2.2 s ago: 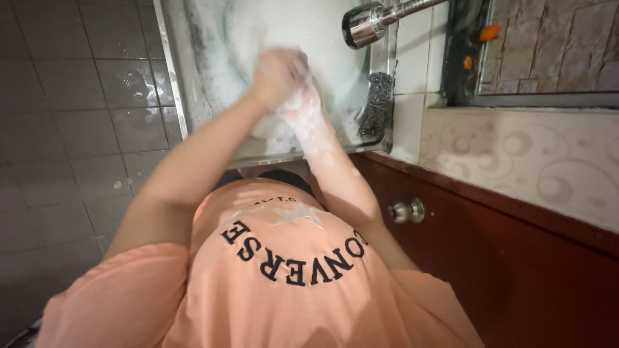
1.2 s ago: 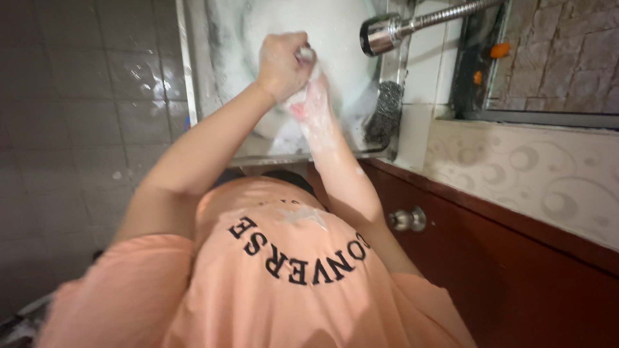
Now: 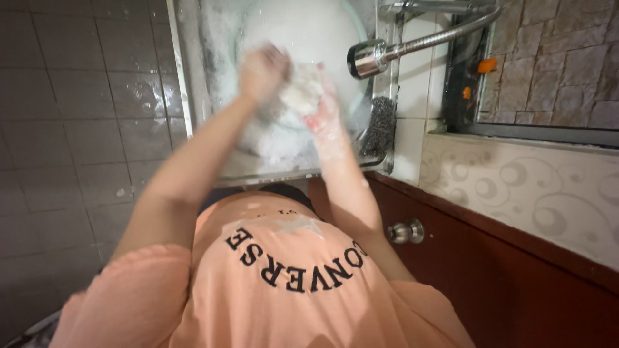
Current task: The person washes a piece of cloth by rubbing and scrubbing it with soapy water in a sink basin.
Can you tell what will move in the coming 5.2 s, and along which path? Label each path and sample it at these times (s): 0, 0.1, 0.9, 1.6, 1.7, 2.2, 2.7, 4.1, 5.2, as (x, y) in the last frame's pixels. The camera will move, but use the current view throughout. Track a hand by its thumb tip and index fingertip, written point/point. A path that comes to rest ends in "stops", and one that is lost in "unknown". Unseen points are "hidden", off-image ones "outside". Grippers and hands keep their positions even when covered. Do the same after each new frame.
white sock with red number: (301, 92) (299, 60) (301, 51) (299, 61) (299, 63) (297, 70) (291, 44) (281, 10) (302, 49)
left hand: (286, 56)/(282, 61) (254, 19)/(244, 32) (302, 65)/(295, 50) (284, 61)/(274, 47) (285, 61)/(276, 47) (297, 37)/(293, 37) (296, 38)/(294, 42) (273, 11)/outside outside
right hand: (324, 67)/(307, 65) (337, 57)/(316, 58) (314, 28)/(298, 30) (298, 52)/(285, 51) (292, 57)/(279, 55) (301, 43)/(288, 41) (303, 41)/(304, 31) (289, 69)/(301, 53) (309, 1)/outside

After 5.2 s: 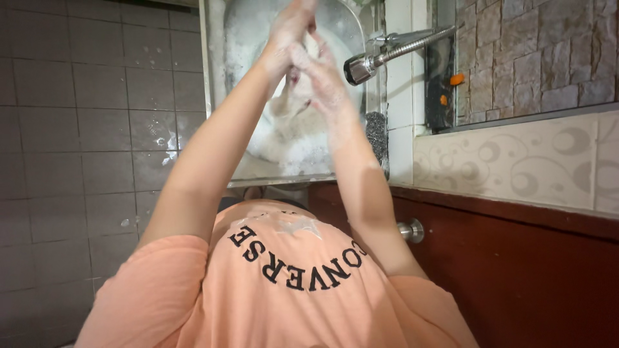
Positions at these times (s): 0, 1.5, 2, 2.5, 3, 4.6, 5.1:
white sock with red number: (298, 82) (307, 70) (309, 81) (311, 70) (302, 84) (319, 50) (313, 91)
left hand: (303, 11)/(308, 19) (292, 52)/(283, 60) (306, 59)/(303, 59) (327, 78)/(318, 74) (333, 95)/(318, 79) (321, 24)/(315, 24) (296, 81)/(298, 71)
right hand: (302, 45)/(298, 31) (341, 50)/(340, 45) (333, 62)/(322, 48) (322, 70)/(307, 53) (323, 77)/(303, 58) (324, 61)/(327, 28) (321, 91)/(317, 78)

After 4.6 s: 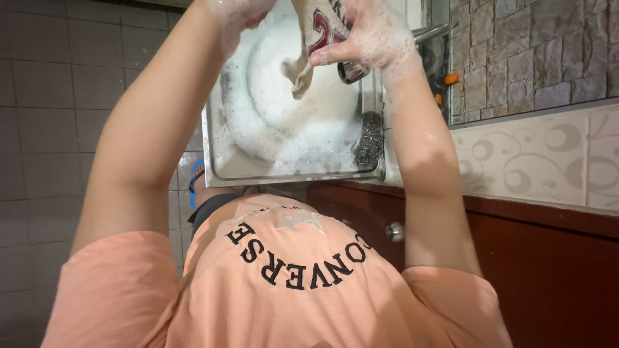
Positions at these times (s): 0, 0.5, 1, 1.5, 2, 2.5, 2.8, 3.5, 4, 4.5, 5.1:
white sock with red number: (314, 41) (309, 83) (301, 98) (300, 74) (279, 91) (283, 78) (284, 95) (273, 95) (283, 93) (295, 90) (292, 88)
left hand: (317, 14)/(311, 16) (291, 72)/(294, 62) (273, 95)/(280, 84) (289, 64)/(299, 48) (290, 65)/(303, 41) (261, 60)/(265, 38) (288, 62)/(283, 64) (262, 71)/(257, 51) (259, 87)/(255, 70) (285, 82)/(287, 81) (310, 73)/(305, 70)
right hand: (320, 52)/(323, 19) (316, 82)/(312, 70) (310, 112)/(299, 94) (296, 86)/(302, 78) (291, 99)/(286, 96) (300, 87)/(294, 77) (295, 71)/(282, 68) (263, 108)/(264, 106) (265, 102)/(263, 101) (327, 93)/(323, 86) (312, 75)/(297, 64)

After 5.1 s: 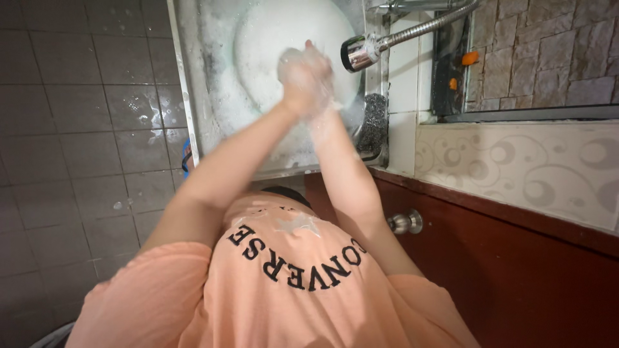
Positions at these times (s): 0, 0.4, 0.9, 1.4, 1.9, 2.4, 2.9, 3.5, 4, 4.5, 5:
white sock with red number: (293, 64) (300, 78) (290, 68) (292, 64) (299, 73) (280, 53) (296, 82) (304, 61) (285, 85) (305, 93) (295, 96)
left hand: (314, 47)/(308, 44) (301, 41)/(295, 41) (316, 70)/(312, 71) (292, 44)/(290, 56) (314, 62)/(318, 58) (338, 71)/(332, 67) (312, 28)/(297, 34) (296, 77)/(293, 70) (305, 66)/(299, 58) (319, 61)/(309, 62) (315, 73)/(314, 75)
right hand: (316, 48)/(299, 34) (304, 47)/(292, 47) (310, 55)/(300, 57) (299, 70)/(292, 51) (296, 52)/(293, 45) (295, 51)/(292, 53) (301, 53)/(288, 49) (330, 45)/(315, 57) (294, 75)/(294, 69) (306, 69)/(297, 71) (309, 70)/(293, 60)

